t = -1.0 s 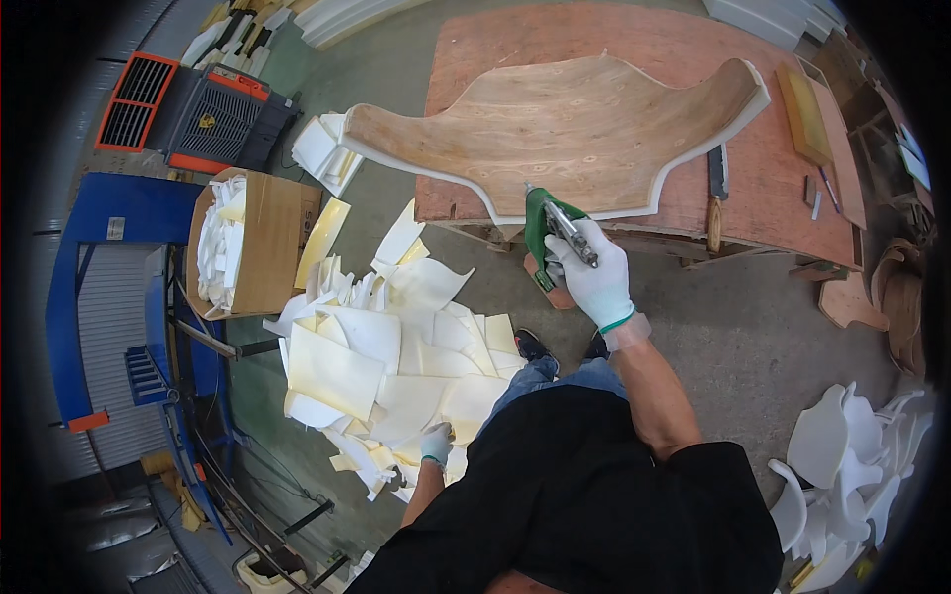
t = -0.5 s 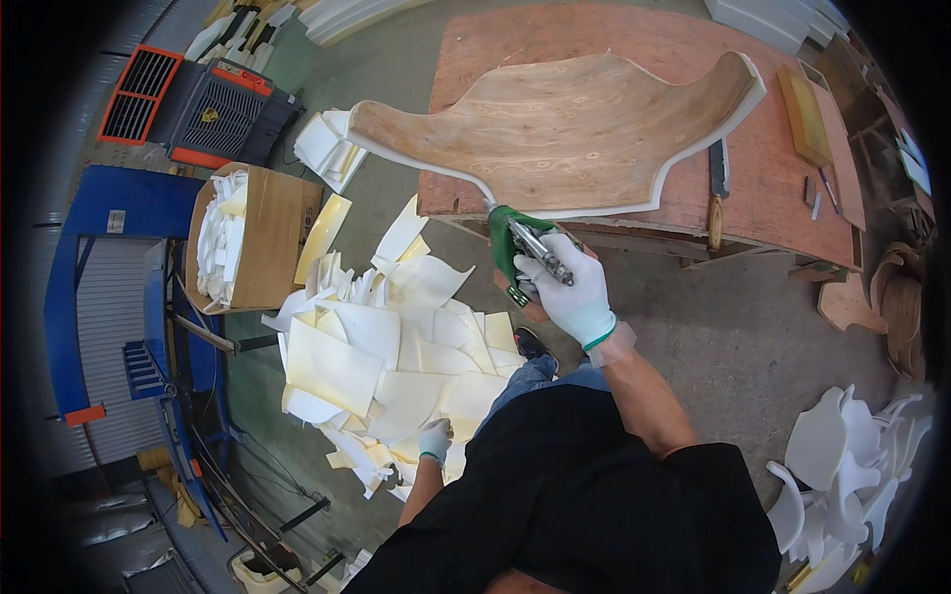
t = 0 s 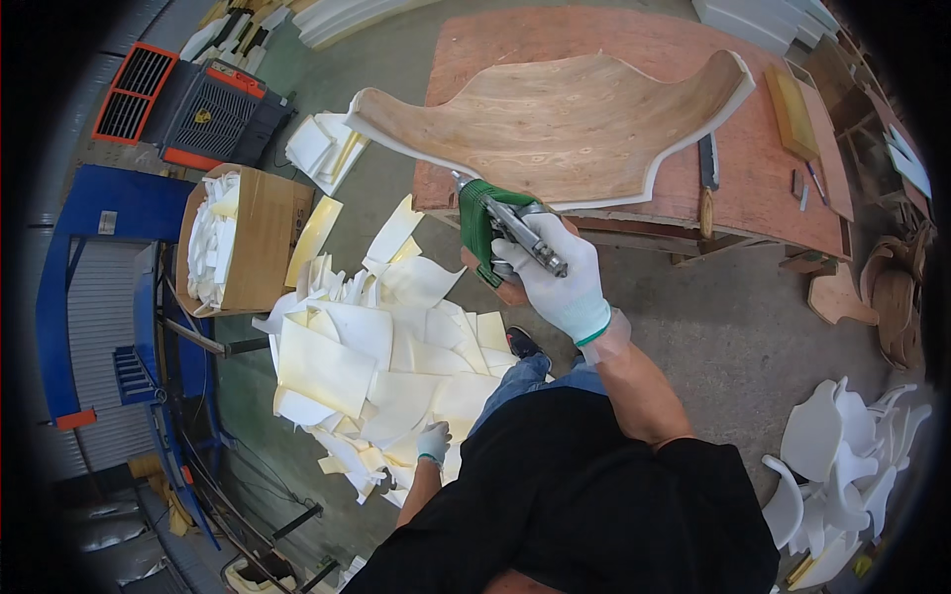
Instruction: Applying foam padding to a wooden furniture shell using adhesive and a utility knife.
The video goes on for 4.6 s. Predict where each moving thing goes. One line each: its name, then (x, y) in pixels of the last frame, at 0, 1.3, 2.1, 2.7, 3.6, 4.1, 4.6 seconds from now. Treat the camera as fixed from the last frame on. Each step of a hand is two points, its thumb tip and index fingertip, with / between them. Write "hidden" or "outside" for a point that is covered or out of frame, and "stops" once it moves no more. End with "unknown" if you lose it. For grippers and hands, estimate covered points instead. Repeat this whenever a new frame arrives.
green adhesive spray gun: (496, 230) (600, 280) (589, 267) (567, 258) (558, 306) (538, 341) (580, 320)
left hand: (446, 422)/(447, 422) (445, 418)/(448, 418) (451, 403)/(451, 404) (447, 402)/(447, 402) (434, 389)/(434, 389) (428, 373)/(430, 373) (432, 373)/(435, 372)
right hand: (501, 249)/(512, 231) (616, 269)/(623, 252) (599, 270)/(605, 255) (568, 265)/(579, 254) (572, 306)/(581, 295) (562, 340)/(574, 328) (605, 315)/(617, 308)

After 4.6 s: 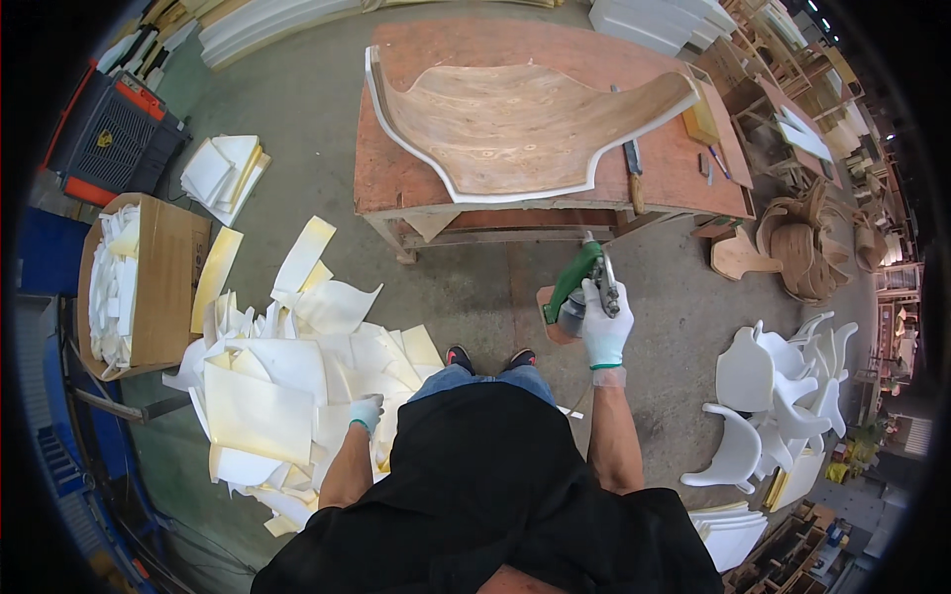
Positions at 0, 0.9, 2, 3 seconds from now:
green adhesive spray gun: (580, 287) (662, 239) (706, 118) (706, 118)
long knife with wooden handle: (635, 169) (635, 169) (636, 132) (641, 97)
curved wooden chair shell with foam backing: (513, 131) (513, 131) (513, 131) (531, 144)
left hand: (382, 395)/(382, 395) (382, 352)/(380, 356) (422, 301)/(418, 307) (364, 152)/(378, 150)
right hand: (586, 285)/(594, 277) (678, 242)/(679, 241) (633, 185)/(644, 178) (707, 172)/(688, 169)

